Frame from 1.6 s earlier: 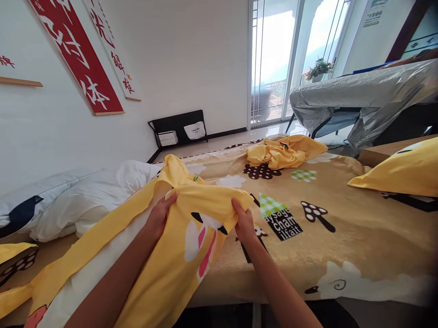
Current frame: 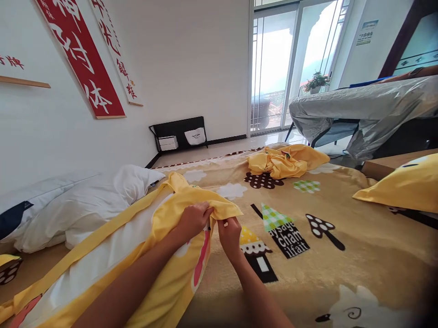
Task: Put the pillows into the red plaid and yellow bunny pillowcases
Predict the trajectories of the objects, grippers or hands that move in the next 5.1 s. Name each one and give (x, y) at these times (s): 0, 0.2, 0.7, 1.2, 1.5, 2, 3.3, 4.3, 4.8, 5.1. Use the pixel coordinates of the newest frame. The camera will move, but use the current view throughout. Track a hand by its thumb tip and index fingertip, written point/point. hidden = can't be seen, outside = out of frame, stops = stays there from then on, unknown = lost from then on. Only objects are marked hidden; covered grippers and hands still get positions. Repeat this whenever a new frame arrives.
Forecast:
pillow in yellow bunny pillowcase: (133, 255) (133, 257) (134, 252) (134, 250) (133, 249) (134, 249) (139, 249) (141, 248) (145, 244) (145, 246)
left hand: (212, 208)/(208, 215) (212, 209)/(208, 215) (217, 219)/(212, 225) (207, 207)/(204, 209) (204, 207)/(204, 209) (189, 204)/(190, 207) (215, 209)/(211, 213) (216, 220)/(212, 217) (216, 234)/(216, 238) (212, 248)/(212, 250)
right hand: (219, 216)/(218, 218) (221, 216)/(219, 217) (225, 214)/(223, 219) (228, 215)/(226, 215) (229, 214)/(226, 213) (231, 213)/(228, 211) (220, 224)/(212, 223) (231, 208)/(226, 206) (232, 205)/(229, 206) (233, 206)/(230, 206)

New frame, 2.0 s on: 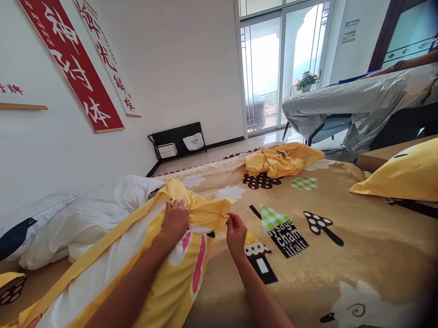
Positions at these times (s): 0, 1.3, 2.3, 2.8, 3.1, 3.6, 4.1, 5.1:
pillow in yellow bunny pillowcase: (133, 258) (138, 258) (140, 256) (144, 253) (143, 254) (143, 271) (140, 273) (136, 267)
left hand: (186, 210)/(188, 213) (211, 213)/(208, 218) (213, 224)/(209, 221) (214, 238)/(214, 242) (210, 252)/(211, 254) (210, 210)/(210, 214) (211, 212)/(212, 215) (210, 214)/(210, 214)
right hand: (227, 216)/(225, 215) (217, 228)/(210, 227) (227, 211)/(223, 209) (228, 208)/(225, 209) (229, 209)/(226, 209) (228, 211)/(225, 216) (226, 216)/(226, 222) unknown

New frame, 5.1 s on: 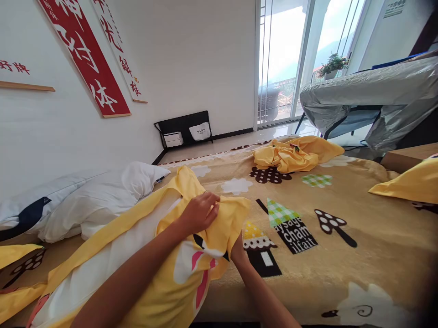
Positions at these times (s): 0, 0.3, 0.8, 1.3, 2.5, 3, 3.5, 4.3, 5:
pillow in yellow bunny pillowcase: (144, 251) (144, 251) (143, 249) (141, 249) (150, 261) (143, 270) (198, 240) (199, 243) (201, 245)
left hand: (218, 205)/(218, 205) (223, 218)/(214, 223) (218, 224)/(207, 228) (224, 226)/(216, 224) (146, 224)/(154, 219) unknown

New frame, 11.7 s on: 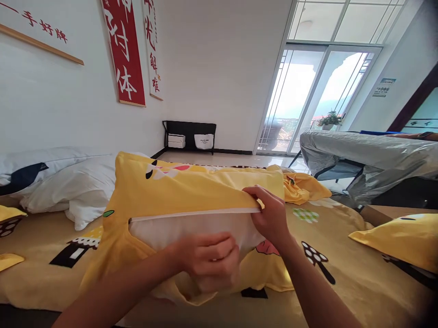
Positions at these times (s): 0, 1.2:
left hand: (234, 246)/(235, 245) (247, 202)/(246, 192)
right hand: (253, 204)/(240, 197) (254, 184)/(247, 185)

